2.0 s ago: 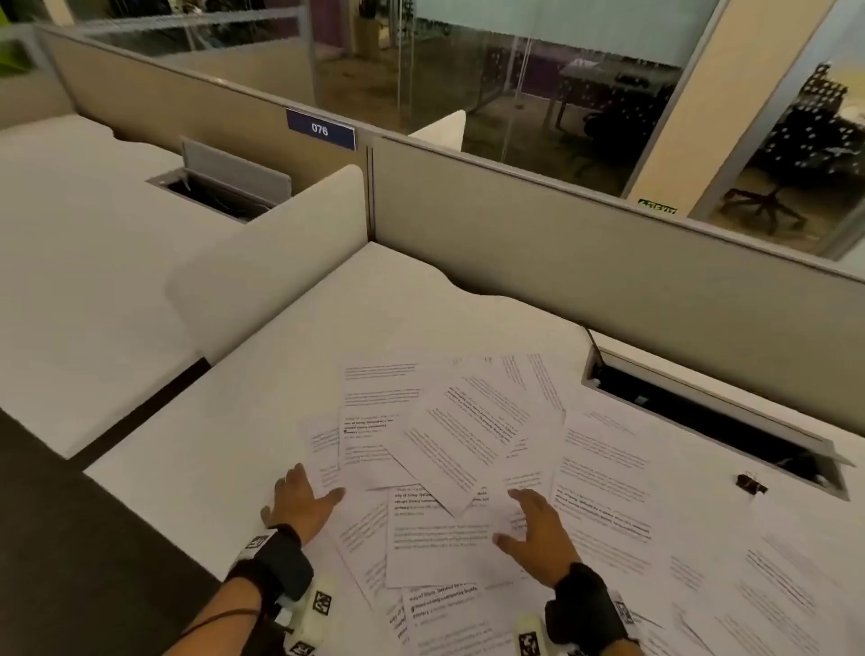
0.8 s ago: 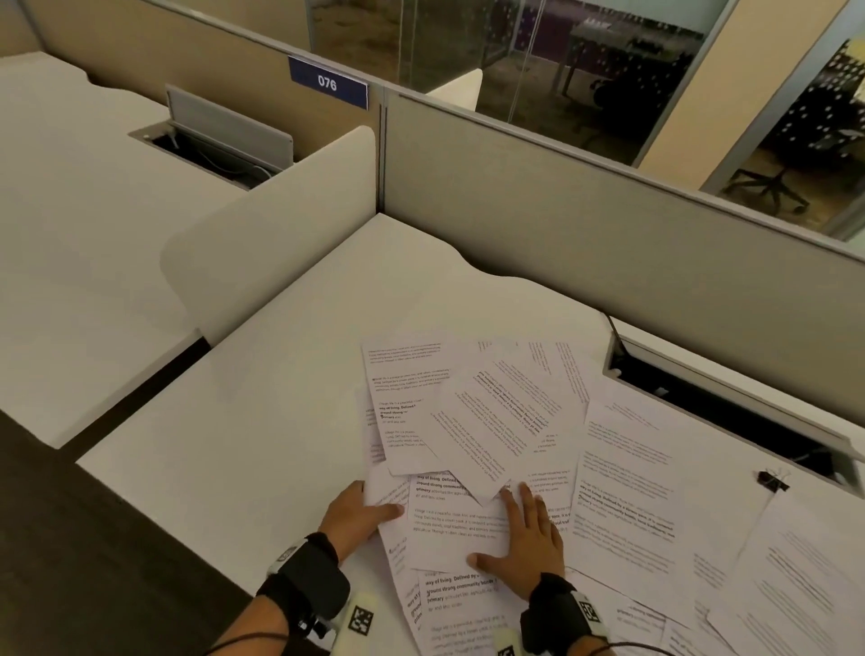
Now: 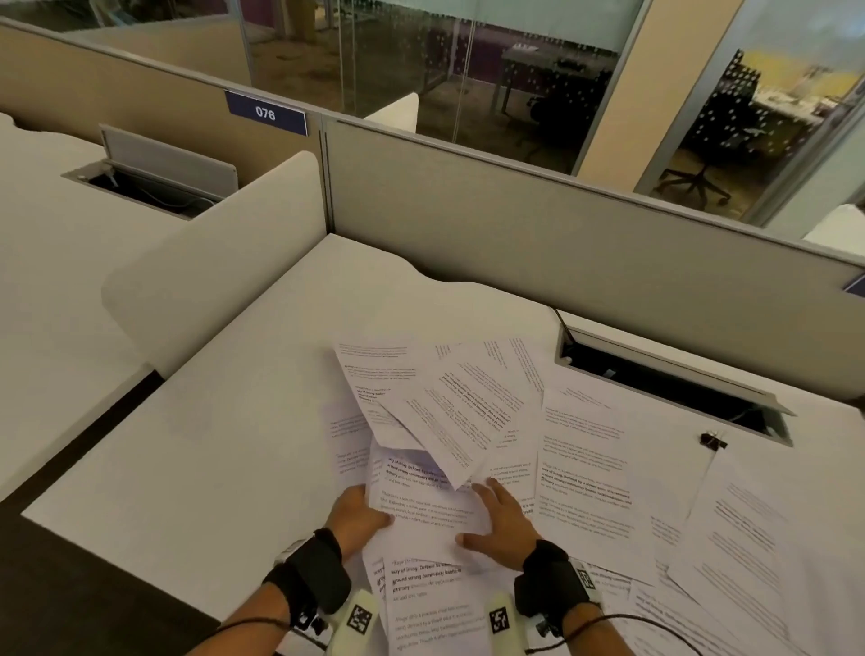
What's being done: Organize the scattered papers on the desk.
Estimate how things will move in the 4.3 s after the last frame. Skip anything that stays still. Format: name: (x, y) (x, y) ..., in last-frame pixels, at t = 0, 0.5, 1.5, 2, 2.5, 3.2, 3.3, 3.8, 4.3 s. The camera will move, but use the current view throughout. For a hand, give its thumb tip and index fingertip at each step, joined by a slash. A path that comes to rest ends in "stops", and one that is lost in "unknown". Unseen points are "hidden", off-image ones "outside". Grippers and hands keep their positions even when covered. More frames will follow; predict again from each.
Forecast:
stack of printed papers: (430, 534) (405, 471) (439, 430) (466, 409) (458, 433) (458, 384) (448, 412) (429, 462) (438, 455)
left hand: (391, 520)/(398, 504) (354, 465)/(365, 449) (386, 475)/(388, 451) (388, 448)/(396, 433) (408, 430)/(421, 415) (419, 424)/(415, 388) (413, 435)/(411, 396) (392, 448)/(399, 427) (397, 448)/(400, 443)
right hand: (455, 533)/(474, 480) (474, 494)/(488, 458) (502, 441)/(493, 421) (567, 399)/(553, 377) (534, 406)/(526, 382) (514, 416)/(513, 378) (503, 423)/(507, 386) (481, 455)/(480, 432) (534, 504)/(534, 485)

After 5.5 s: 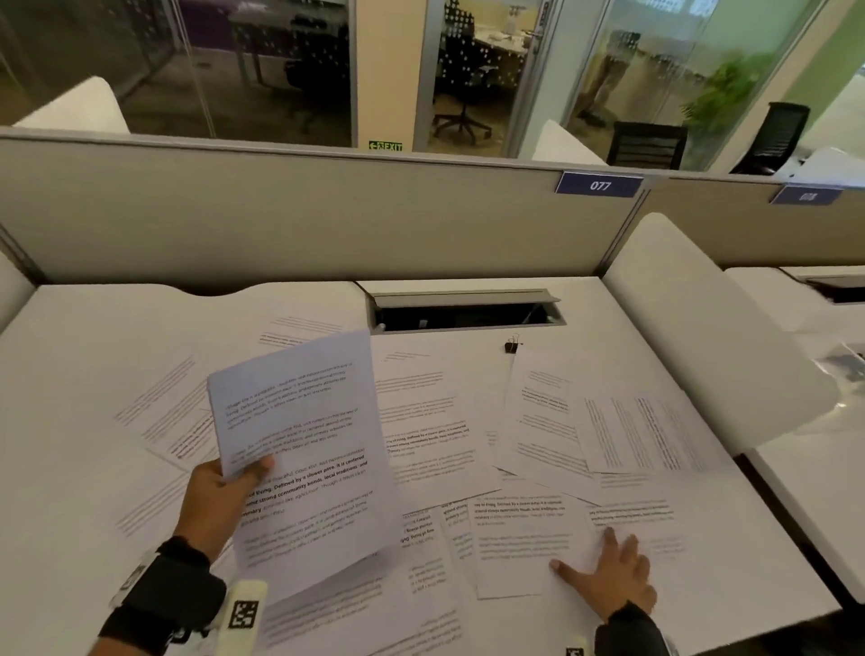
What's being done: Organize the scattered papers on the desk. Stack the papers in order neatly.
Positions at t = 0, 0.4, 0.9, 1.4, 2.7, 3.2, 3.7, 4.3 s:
stack of printed papers: (305, 457) (274, 467) (251, 482) (276, 484) (275, 479) (276, 488) (312, 481) (339, 456)
printed sheets: (629, 527) (577, 514) (531, 505) (524, 497) (469, 404) (344, 449) (298, 483) hidden
loose printed sheets: (547, 426) (547, 426) (472, 412) (468, 412) (435, 407) stops
left hand: (271, 462)/(272, 463) (241, 473)/(243, 472) (215, 490)/(214, 490) (237, 494)/(236, 494) (237, 479)/(240, 472) (261, 461)/(274, 458) (285, 479)/(296, 465) (300, 497)/(307, 465)
right hand: (555, 557)/(618, 531) (502, 548)/(563, 512) (507, 512)/(569, 497) (486, 519)/(569, 504) (487, 433)/(496, 416) (396, 457)/(402, 441) (328, 496)/(366, 449) (405, 444)/(391, 429)

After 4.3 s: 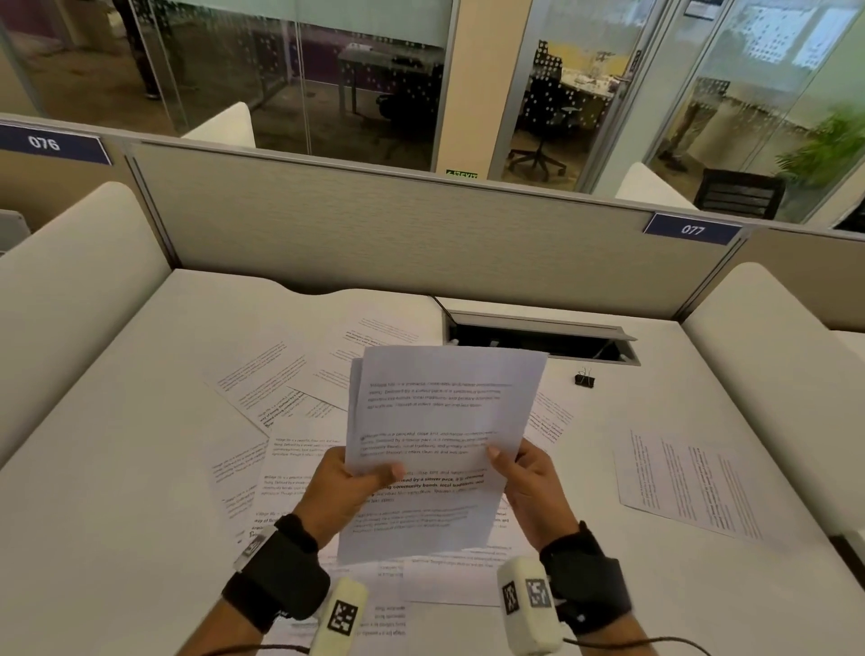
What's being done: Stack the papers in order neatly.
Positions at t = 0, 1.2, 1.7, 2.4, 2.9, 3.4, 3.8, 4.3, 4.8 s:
stack of printed papers: (432, 449) (442, 474) (443, 480) (446, 494) (438, 489) (444, 495) (454, 502) (458, 498) (460, 481)
loose bunch of printed sheets: (295, 473) (314, 505) (309, 510) (312, 510) (304, 506) (302, 512) (305, 507) (279, 508) (195, 462)
left hand: (405, 476)/(402, 452) (303, 540)/(244, 507) (301, 550)/(245, 506) (282, 546)/(216, 508) (264, 551)/(236, 524) (275, 536)/(226, 521) (268, 533)/(237, 493) (248, 535)/(235, 521) (148, 475)/(150, 458)
right hand: (492, 449)/(478, 434) (468, 488)/(464, 483) (470, 496)/(469, 495) (475, 504)/(473, 505) (470, 498)/(467, 500) (474, 503)/(472, 503) (485, 512)/(482, 511) (488, 507)/(486, 509) (487, 484)/(492, 495)

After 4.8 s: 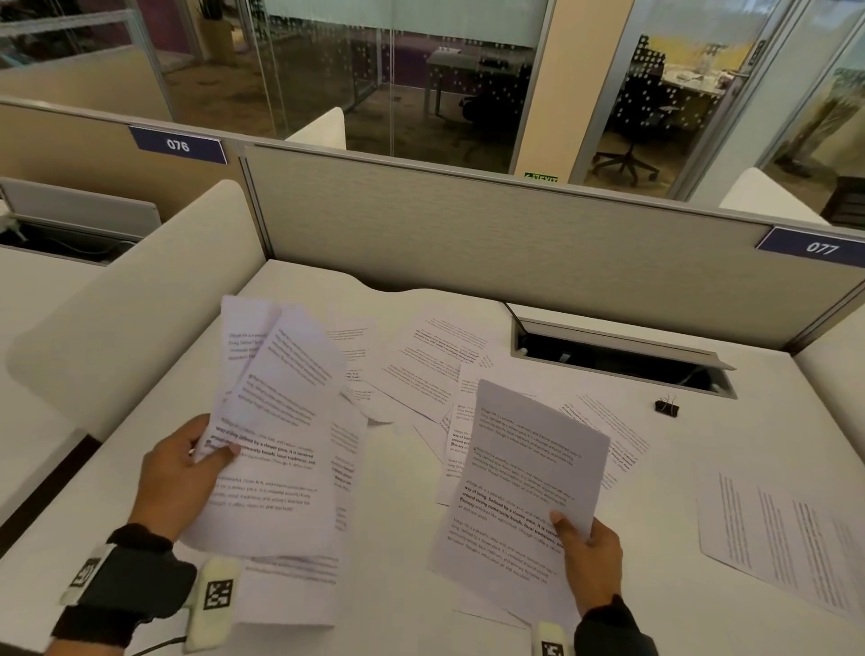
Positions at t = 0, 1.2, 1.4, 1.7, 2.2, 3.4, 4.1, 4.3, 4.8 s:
stack of printed papers: (522, 498) (473, 496) (473, 495) (494, 480) (517, 427) (422, 485) (426, 482) (416, 468) (388, 472)
loose bunch of printed sheets: (277, 440) (360, 421) (357, 420) (328, 413) (342, 412) hidden hidden hidden hidden
left hand: (238, 446)/(241, 431) (315, 441)/(314, 418) (307, 434)/(310, 425) (282, 431)/(284, 427) (313, 428)/(318, 419) (347, 480)/(368, 454) (329, 439)/(373, 439) (349, 461)/(367, 434) (340, 467)/(349, 433)
right hand: (551, 506)/(554, 517) (487, 485)/(480, 472) (488, 493)/(485, 478) (539, 487)/(535, 475) (569, 456)/(563, 434) (477, 483)/(466, 466) (474, 479)/(468, 458) (471, 462)/(487, 426) (447, 464)/(445, 433)

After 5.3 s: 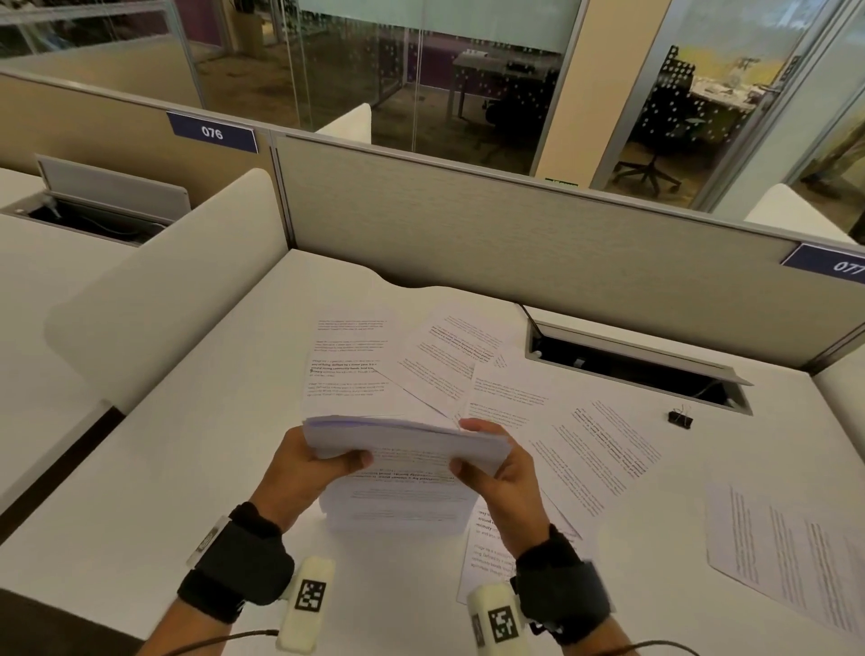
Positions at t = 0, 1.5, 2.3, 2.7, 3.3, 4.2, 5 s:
stack of printed papers: (403, 471) (443, 475) (396, 467) (388, 464) (375, 469) (370, 464) (343, 450)
loose printed sheets: (595, 457) (595, 457) (607, 442) (590, 435) (577, 441) (579, 461) (604, 396)
left hand: (367, 464)/(368, 420) (390, 479)/(395, 473) (361, 467)/(364, 465) (347, 469)/(352, 469) (338, 476)/(343, 475) (331, 470)/(335, 469) (306, 457)/(308, 450)
right hand: (458, 461)/(458, 435) (479, 515)/(476, 490) (568, 496)/(634, 522) (542, 497)/(615, 506) (539, 509)/(600, 496) (563, 494)/(568, 518) (590, 478)/(598, 495)

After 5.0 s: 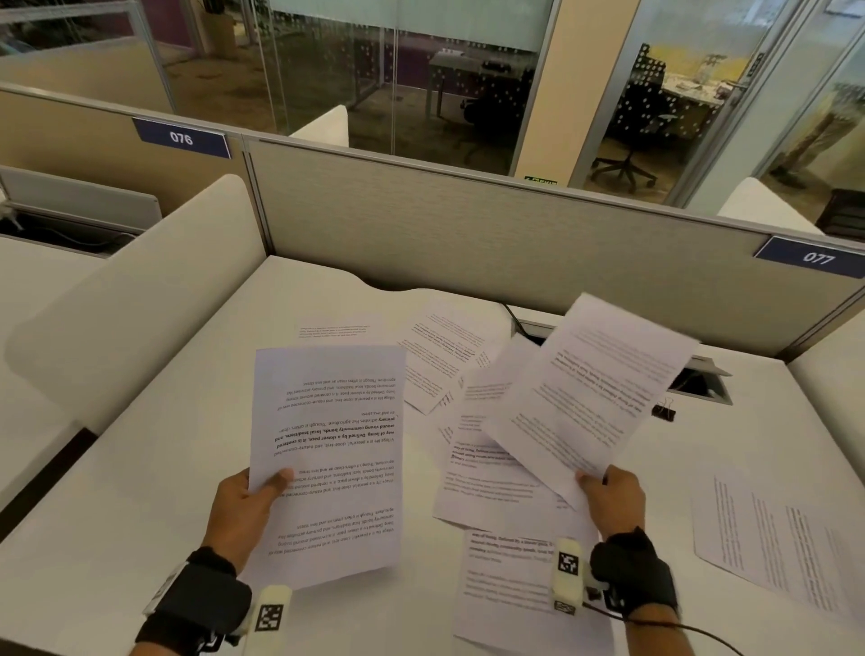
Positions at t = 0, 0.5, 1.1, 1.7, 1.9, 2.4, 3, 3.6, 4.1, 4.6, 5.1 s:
stack of printed papers: (328, 463) (351, 458) (361, 467) (416, 501) (424, 500) (418, 497) (393, 485) (408, 485) (375, 485) (412, 482) (415, 478)
loose printed sheets: (588, 399) (639, 335) (587, 407) (472, 412) (457, 432) (457, 445) (512, 423) (452, 444) (497, 469) (457, 386) (429, 431)
left hand: (289, 472)/(292, 464) (312, 465)/(314, 459) (314, 467)/(300, 403) (367, 438)/(387, 453) (379, 447)/(369, 478) (372, 459)/(370, 474) (352, 453)/(358, 450) (354, 447)/(358, 456) (359, 458)/(365, 454) (356, 448)/(366, 452) (366, 443)/(380, 456)
right hand: (578, 477)/(587, 494) (653, 416)/(644, 430) (664, 367)/(660, 377) (518, 404)/(522, 422) (511, 440)/(505, 437) (526, 427)/(516, 409) (515, 481)/(503, 477) (471, 496)/(475, 477) (519, 463)/(508, 446) (497, 441)/(484, 416) (450, 489)/(446, 470)

